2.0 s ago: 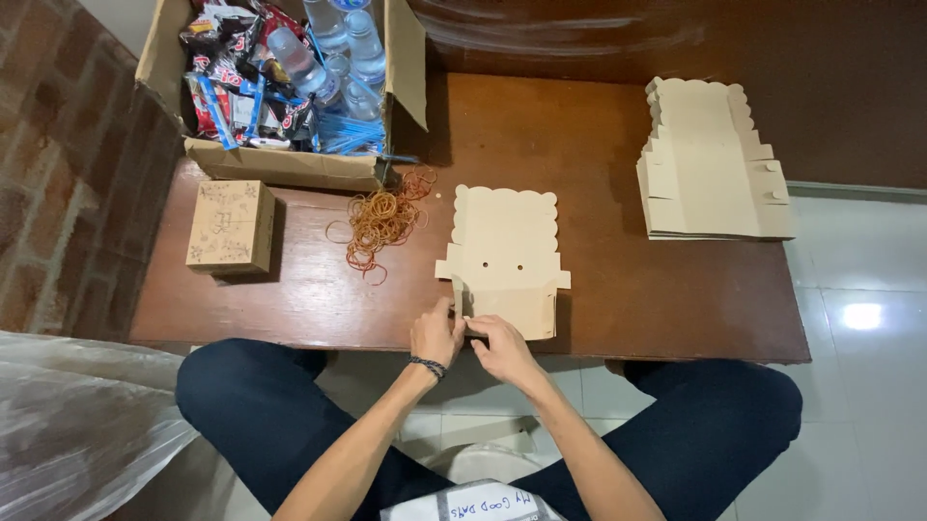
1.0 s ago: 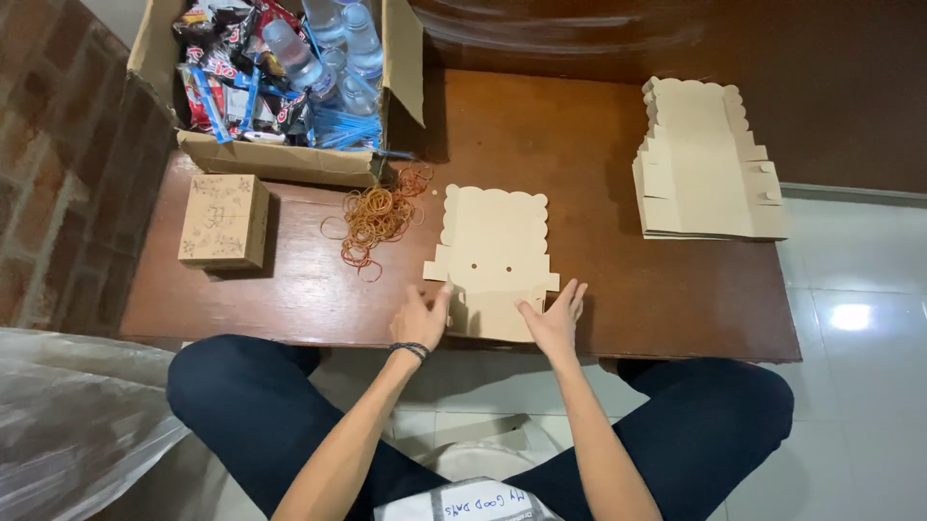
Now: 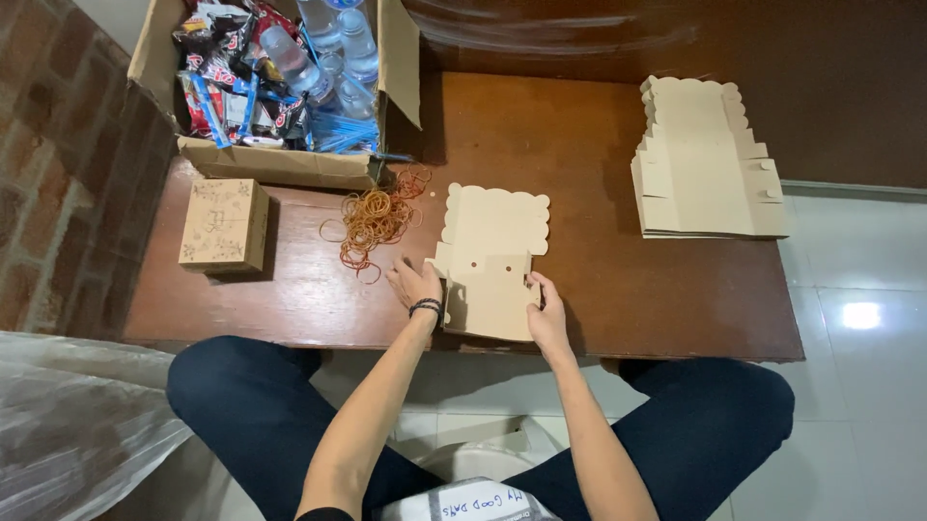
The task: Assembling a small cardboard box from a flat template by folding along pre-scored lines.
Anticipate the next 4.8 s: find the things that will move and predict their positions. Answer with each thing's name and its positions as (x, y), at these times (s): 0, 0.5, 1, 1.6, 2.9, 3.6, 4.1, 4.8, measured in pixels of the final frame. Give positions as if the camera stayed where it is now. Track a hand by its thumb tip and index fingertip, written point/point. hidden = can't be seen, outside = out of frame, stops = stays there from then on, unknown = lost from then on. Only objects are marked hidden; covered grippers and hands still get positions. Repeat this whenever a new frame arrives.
scalloped cardboard box template: (492, 265) (493, 265) (491, 264) (494, 264) (494, 277) (472, 280) stops
left hand: (427, 265)/(403, 257) (453, 258)/(453, 259) (462, 243)/(445, 237) (457, 247)/(448, 251) (477, 274)/(459, 245) (519, 297)/(512, 295) (520, 291)/(510, 295) (512, 295)/(513, 296)
right hand: (534, 312)/(532, 274) (534, 312)/(527, 274) (533, 312)/(523, 273) (527, 303)/(532, 277) (518, 301)/(534, 282) (501, 301)/(509, 280) (503, 308)/(509, 295) (505, 311)/(504, 296)

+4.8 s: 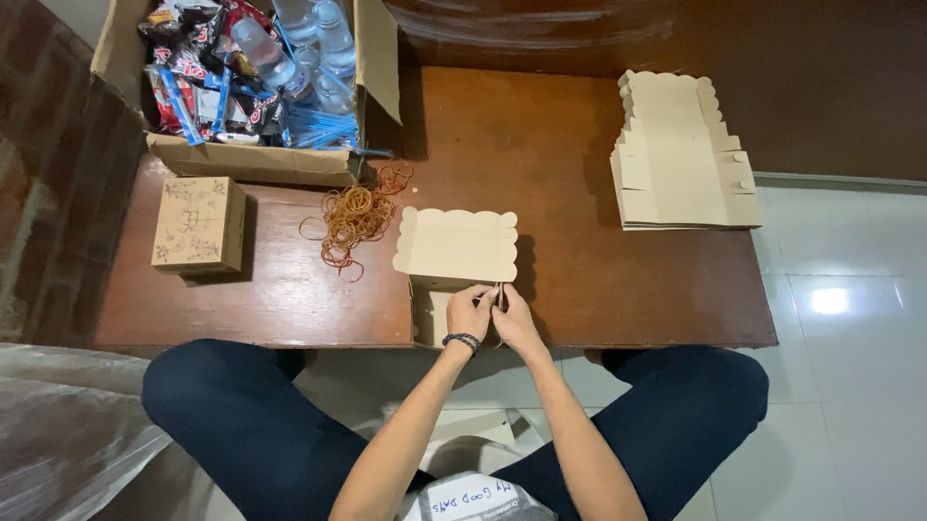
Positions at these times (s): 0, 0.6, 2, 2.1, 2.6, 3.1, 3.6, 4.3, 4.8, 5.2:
scalloped cardboard box template: (456, 274) (457, 273) (457, 274) (457, 274) (457, 275) (456, 275) (460, 276) (463, 276) (475, 277) (475, 277)
left hand: (495, 289)/(496, 290) (495, 290)/(497, 296) (494, 292)/(495, 299) (494, 289)/(495, 298) (500, 291)/(498, 293) (488, 290)/(491, 289) (489, 295)/(496, 294) (493, 299)/(496, 302) (433, 319)/(418, 299) (447, 317)/(424, 301)
right hand: (489, 305)/(487, 290) (506, 305)/(500, 305) (509, 299)/(504, 304) (510, 298)/(503, 305) (509, 299)/(502, 308) (501, 298)/(497, 306) (491, 296)/(499, 305) (502, 300)/(503, 303) (515, 296)/(519, 300) (514, 289)/(518, 274)

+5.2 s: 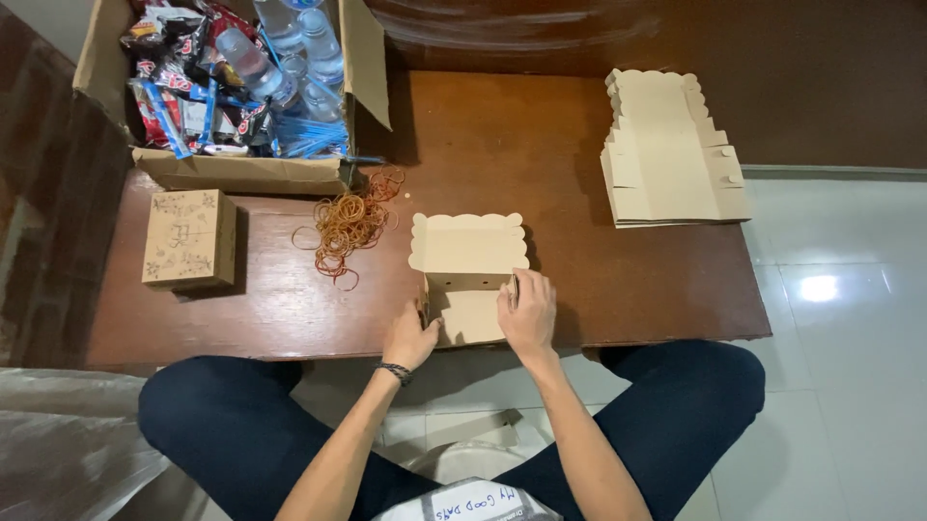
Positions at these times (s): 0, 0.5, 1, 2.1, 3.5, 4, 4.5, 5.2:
left hand: (441, 320)/(418, 304) (449, 339)/(440, 321) (443, 312)/(434, 303) (434, 304)/(434, 307) (431, 305)/(433, 307) (435, 304)/(438, 307) stops
right hand: (508, 289)/(511, 274) (448, 312)/(437, 289) (442, 316)/(441, 298) (441, 322)/(441, 294) (439, 324)/(439, 293) (451, 312)/(443, 291) (442, 318)/(440, 291) (456, 308)/(452, 292)

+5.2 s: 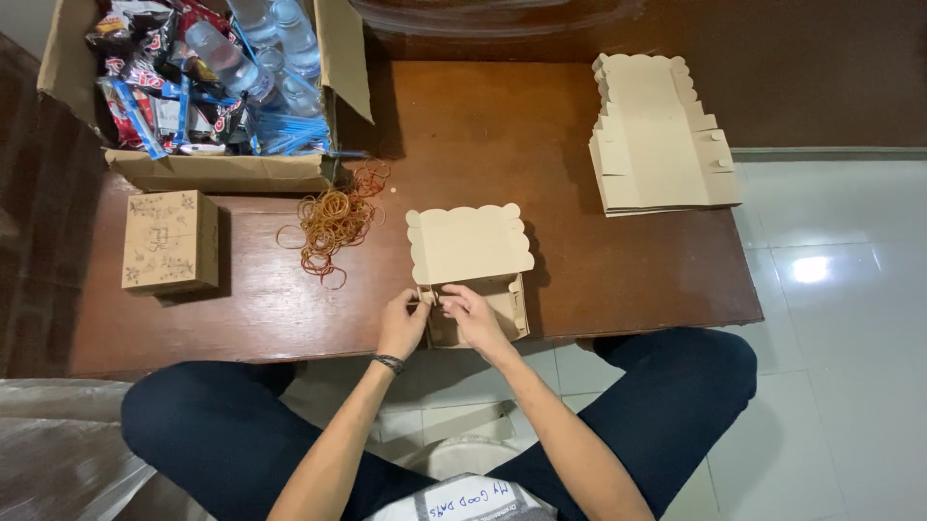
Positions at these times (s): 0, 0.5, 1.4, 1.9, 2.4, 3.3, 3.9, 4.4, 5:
scalloped cardboard box template: (472, 272) (475, 273) (472, 277) (461, 274) (459, 268) (468, 286) (470, 280) (471, 280) (470, 299)
left hand: (430, 298)/(428, 303) (437, 302)/(432, 311) (429, 295)/(426, 314) (432, 279)/(408, 266) (406, 271)/(409, 258) (405, 282)/(420, 288) (445, 298)/(438, 257) (441, 287)/(434, 261) (434, 302)/(434, 278)
right hand: (448, 304)/(443, 287) (444, 298)/(434, 293) (444, 309)/(444, 295) (523, 271)/(539, 264) (500, 264)/(506, 244) (532, 269)/(517, 264) (528, 272)/(516, 267) (531, 286)/(526, 249) (458, 295)/(459, 269)

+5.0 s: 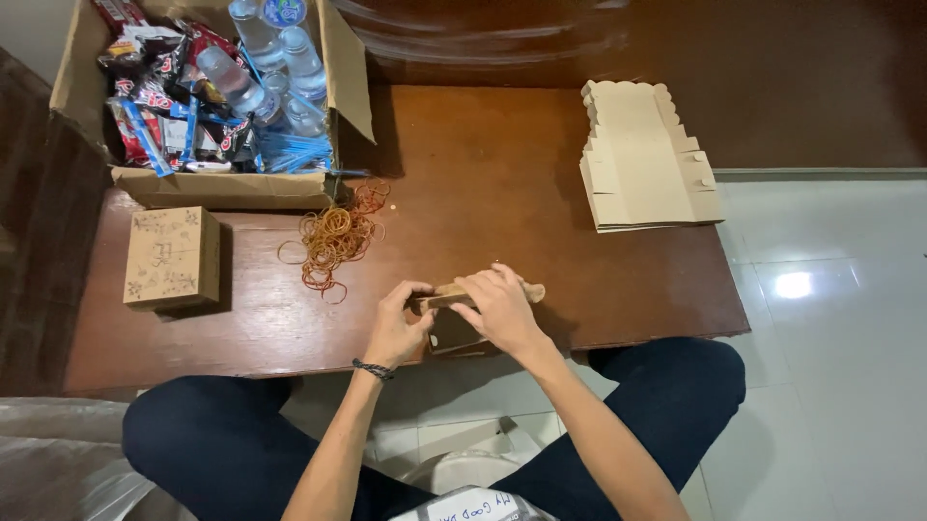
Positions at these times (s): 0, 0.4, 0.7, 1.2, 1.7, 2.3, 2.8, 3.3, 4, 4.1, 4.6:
scalloped cardboard box template: (466, 310) (466, 317) (463, 316) (461, 315) (465, 314) (462, 308) (466, 305) (474, 299) (470, 284) stops
left hand: (432, 314)/(432, 290) (431, 303)/(410, 275) (424, 294)/(395, 277) (421, 298)/(416, 288) (419, 297)/(417, 289) (422, 294)/(418, 287) (397, 292)/(414, 285) (401, 321)/(423, 290) (422, 307)/(426, 299) stops
right hand: (454, 306)/(455, 281) (443, 302)/(450, 297) (440, 305)/(444, 291) (436, 300)/(437, 296) (472, 292)/(474, 292) (517, 281)/(516, 280) (449, 336)/(451, 328) (417, 301)/(428, 294) (439, 311)/(442, 318) stops

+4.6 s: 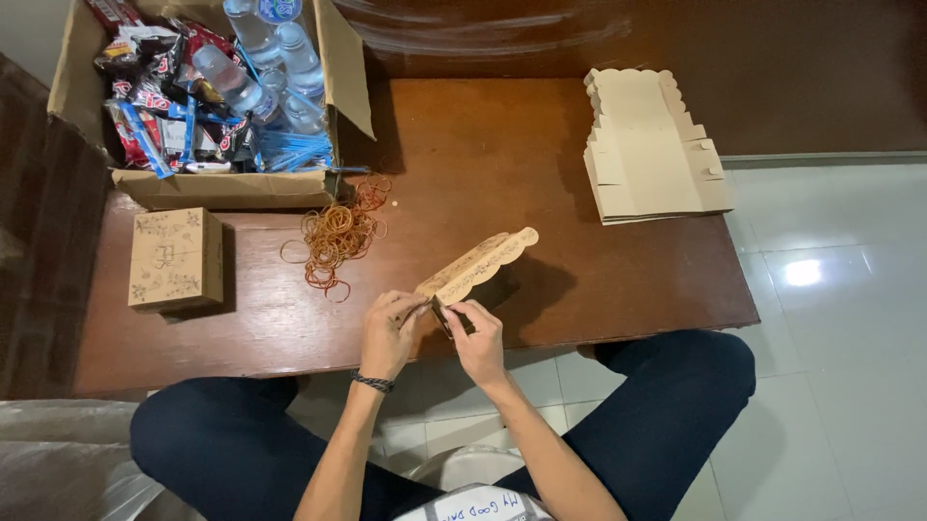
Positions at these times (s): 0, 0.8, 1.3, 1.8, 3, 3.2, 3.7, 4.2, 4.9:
left hand: (424, 308)/(429, 300) (430, 311)/(423, 274) (429, 309)/(416, 273) (435, 310)/(423, 274) (429, 313)/(439, 301) stops

